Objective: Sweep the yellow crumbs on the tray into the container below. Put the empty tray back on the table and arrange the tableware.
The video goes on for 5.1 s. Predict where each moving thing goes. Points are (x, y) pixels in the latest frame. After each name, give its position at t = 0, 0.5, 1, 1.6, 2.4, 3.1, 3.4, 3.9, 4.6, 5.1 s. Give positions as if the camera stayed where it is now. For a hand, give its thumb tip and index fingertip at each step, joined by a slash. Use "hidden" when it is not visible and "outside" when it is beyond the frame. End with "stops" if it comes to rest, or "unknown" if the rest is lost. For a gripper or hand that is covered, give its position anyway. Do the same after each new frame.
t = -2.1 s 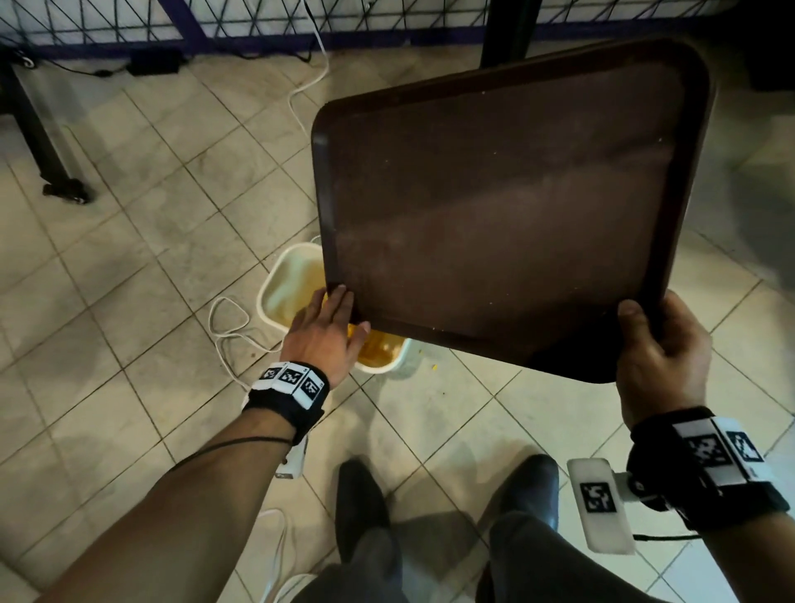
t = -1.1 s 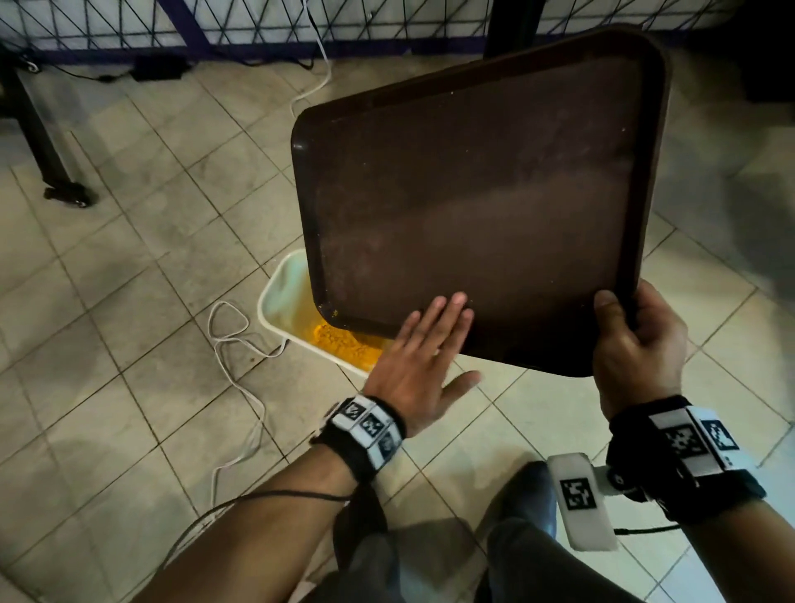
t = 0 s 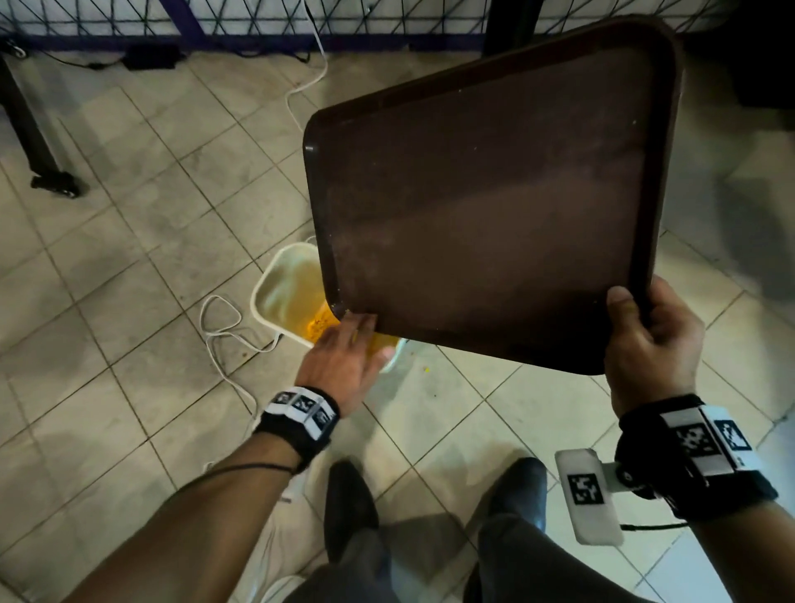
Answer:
brown plastic tray: (492, 201) (509, 188) (513, 179) (519, 181) (511, 195) (521, 175) (524, 172) (523, 178) (474, 251) (499, 327)
left hand: (387, 349)/(371, 328) (360, 350)/(359, 311) (358, 347)/(356, 308) (348, 343)/(348, 291) (365, 339)/(366, 315) (343, 354)/(343, 315) (361, 330)/(354, 295) (355, 340)/(351, 332) (308, 269)/(308, 269) (165, 368)/(177, 368)
right hand: (616, 287)/(601, 275) (636, 286)/(621, 278) (643, 281)/(627, 274) (645, 280)/(626, 272) (647, 294)/(632, 286) (657, 277)/(644, 272) (659, 275)/(643, 267) (664, 280)/(651, 275) (611, 301)/(601, 289) outside/(779, 425)

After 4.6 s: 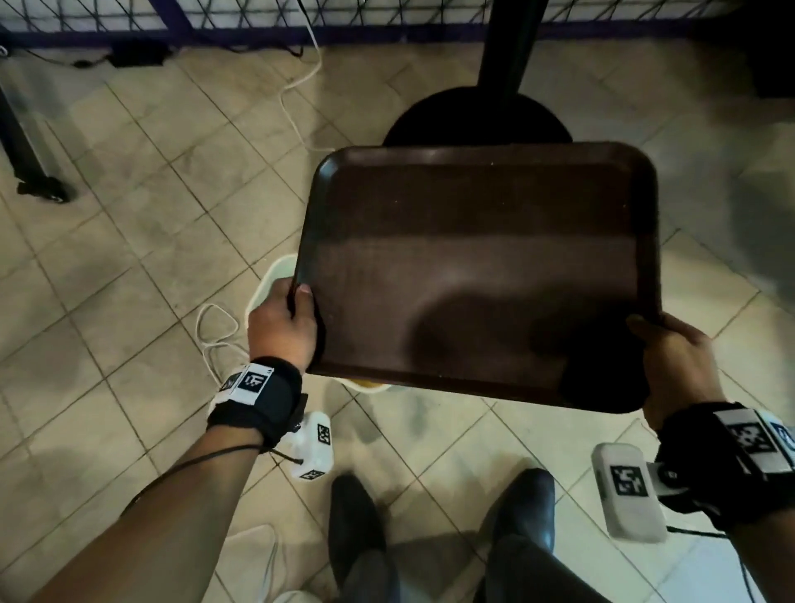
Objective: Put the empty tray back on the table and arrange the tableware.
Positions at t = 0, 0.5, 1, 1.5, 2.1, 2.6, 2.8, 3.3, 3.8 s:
brown plastic tray: (481, 271) (503, 403) hidden hidden hidden hidden outside outside outside
left hand: (304, 290)/(305, 288) (136, 435)/(153, 429) unknown
right hand: (630, 321)/(618, 307) outside unknown

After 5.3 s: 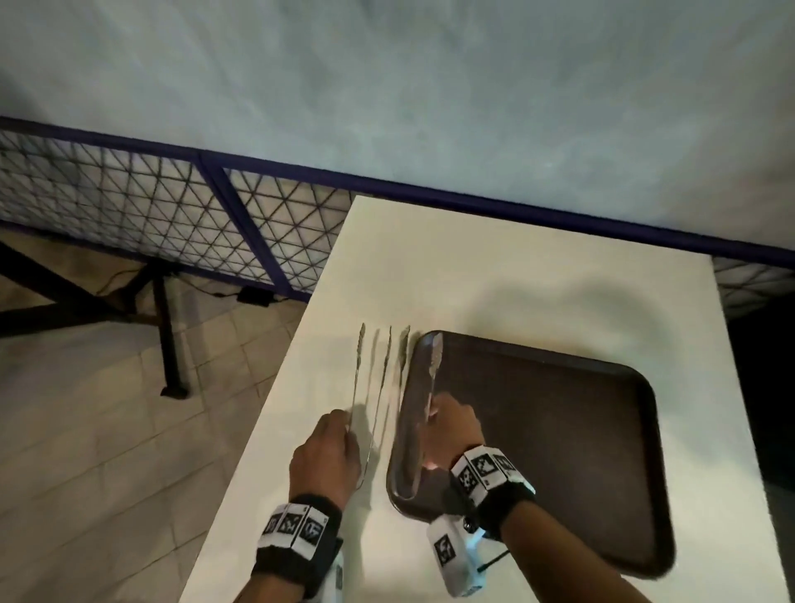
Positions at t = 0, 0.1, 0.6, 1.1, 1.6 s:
metal tongs: (369, 404) (401, 411) (493, 437) (494, 430) (499, 431)
metal tongs: (414, 413) (458, 421) (574, 459) (561, 454) (565, 449)
left hand: (356, 431)/(352, 423) (391, 441)/(386, 433) (487, 466)/(484, 454) (488, 452)/(481, 440) (495, 450)/(477, 438)
right hand: (424, 420)/(425, 414) (470, 425)/(469, 420) (591, 467)/(592, 467) (582, 471)/(581, 465) (573, 457)/(583, 462)

